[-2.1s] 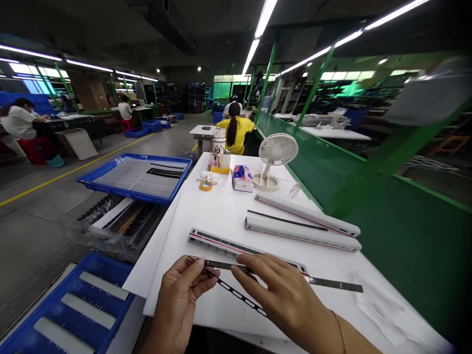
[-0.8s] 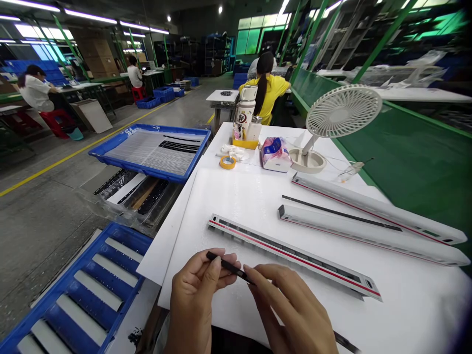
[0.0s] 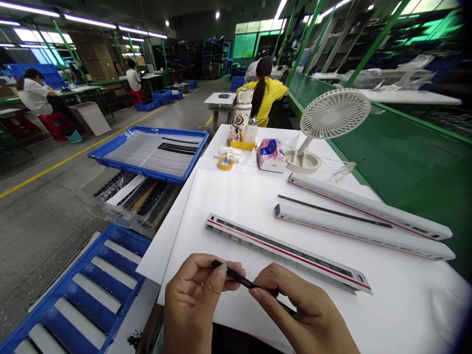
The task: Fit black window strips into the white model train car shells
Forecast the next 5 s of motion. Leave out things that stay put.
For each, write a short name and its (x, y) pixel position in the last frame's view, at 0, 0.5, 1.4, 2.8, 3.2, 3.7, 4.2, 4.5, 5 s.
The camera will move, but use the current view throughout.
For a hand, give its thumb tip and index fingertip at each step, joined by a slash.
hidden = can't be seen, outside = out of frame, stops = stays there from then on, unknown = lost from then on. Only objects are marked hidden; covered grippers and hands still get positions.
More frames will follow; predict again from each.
black slotted window frame strip: (248, 284) (257, 299) (256, 317) (332, 346) (339, 341) (334, 340) (335, 344) (329, 343) (312, 333)
dark solid window pane strip: (248, 284) (257, 300) (256, 317) (337, 353) (344, 349) (345, 350) (343, 352) (333, 350) (316, 338)
left hand: (227, 262)/(227, 263) (232, 284)/(234, 283) (230, 295)/(239, 301) (239, 317)/(249, 320) (238, 312)/(253, 315) (236, 319)/(256, 326) (241, 321)/(255, 330) (251, 314)/(256, 309) (264, 313)/(272, 318)
right hand: (255, 287)/(257, 302) (261, 303)/(251, 301) (267, 319)/(257, 333) (270, 324)/(255, 338) (275, 319)/(255, 321) (270, 321)/(256, 332) (267, 323)/(254, 335) (270, 316)/(261, 326) (280, 318)/(269, 318)

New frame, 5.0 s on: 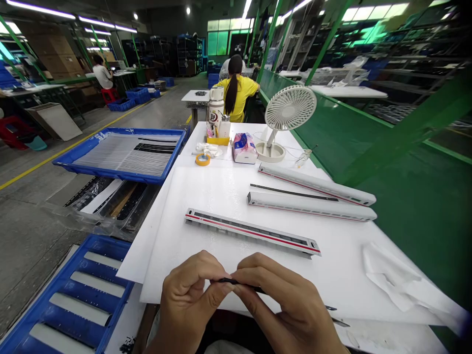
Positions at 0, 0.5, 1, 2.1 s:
black slotted window frame strip: (262, 290) (279, 295) (318, 293) (312, 286)
dark solid window pane strip: (264, 293) (285, 303) (318, 299) (312, 289)
left hand: (228, 284)/(231, 286) (227, 285)/(231, 286) (223, 291)/(229, 285) (217, 283)/(224, 282)
right hand: (239, 285)/(229, 286) (240, 287)/(226, 288) (250, 300)/(228, 286) (244, 283)/(227, 288)

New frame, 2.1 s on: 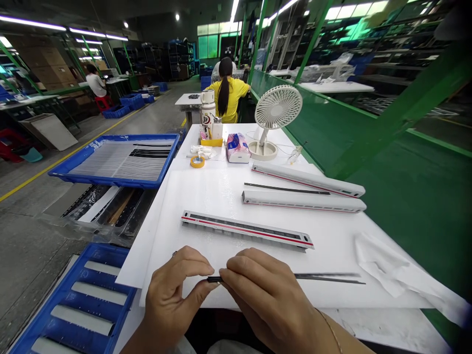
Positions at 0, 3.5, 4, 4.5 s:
black slotted window frame strip: (296, 275) (272, 267) (270, 268) (281, 274)
dark solid window pane strip: (296, 278) (272, 268) (270, 270) (283, 278)
right hand: (234, 278)/(218, 284) (215, 283)/(215, 278) (209, 287)/(214, 285) (219, 281)/(220, 281)

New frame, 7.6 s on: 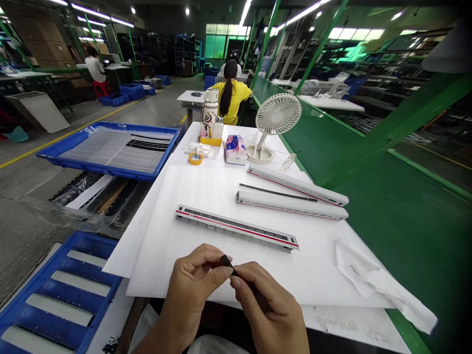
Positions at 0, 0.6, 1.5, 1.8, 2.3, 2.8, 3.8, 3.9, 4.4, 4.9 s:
black slotted window frame strip: (234, 272) (231, 277) (230, 274) (227, 271) (227, 276) (228, 274) (228, 276) (230, 277) (234, 282) (243, 294)
dark solid window pane strip: (234, 272) (231, 277) (230, 274) (227, 271) (227, 276) (228, 274) (228, 276) (230, 277) (234, 282) (243, 294)
left hand: (230, 267)/(230, 267) (225, 271)/(226, 279) (229, 275)/(229, 274) (228, 270)/(225, 273) (231, 268)/(227, 267) (230, 265)/(222, 270) (228, 269)/(224, 281) (229, 272)/(227, 284) (229, 272)/(234, 278) (215, 270)/(220, 282)
right hand: (233, 280)/(225, 274) (233, 284)/(229, 286) (232, 285)/(226, 280) (231, 284)/(219, 280) (230, 275)/(225, 305) (224, 280)/(216, 291) (229, 281)/(224, 296) (229, 282)/(223, 296) (234, 285)/(229, 300) (229, 280)/(227, 302)

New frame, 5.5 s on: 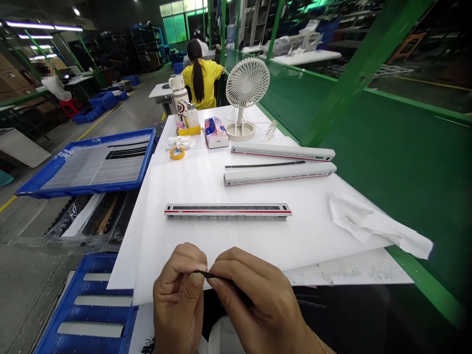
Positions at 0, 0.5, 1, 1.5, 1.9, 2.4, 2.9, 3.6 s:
black slotted window frame strip: (240, 292) (234, 277) (208, 263) (208, 260) (205, 267) (209, 269) (218, 263) (229, 269)
dark solid window pane strip: (240, 293) (234, 278) (208, 264) (208, 266) (205, 268) (209, 269) (218, 263) (229, 269)
left hand: (198, 269)/(203, 275) (181, 251)/(186, 260) (183, 245)/(184, 243) (182, 249)/(182, 244) (187, 255)/(185, 251) (183, 249)/(186, 247) (191, 250)/(190, 241) (199, 258)/(200, 260)
right hand: (217, 277)/(208, 291) (218, 269)/(210, 270) (213, 265)/(207, 274) (220, 260)/(217, 277) (214, 264)/(217, 275) (210, 266)/(207, 272) (214, 261)/(213, 275) (216, 263)/(214, 278)

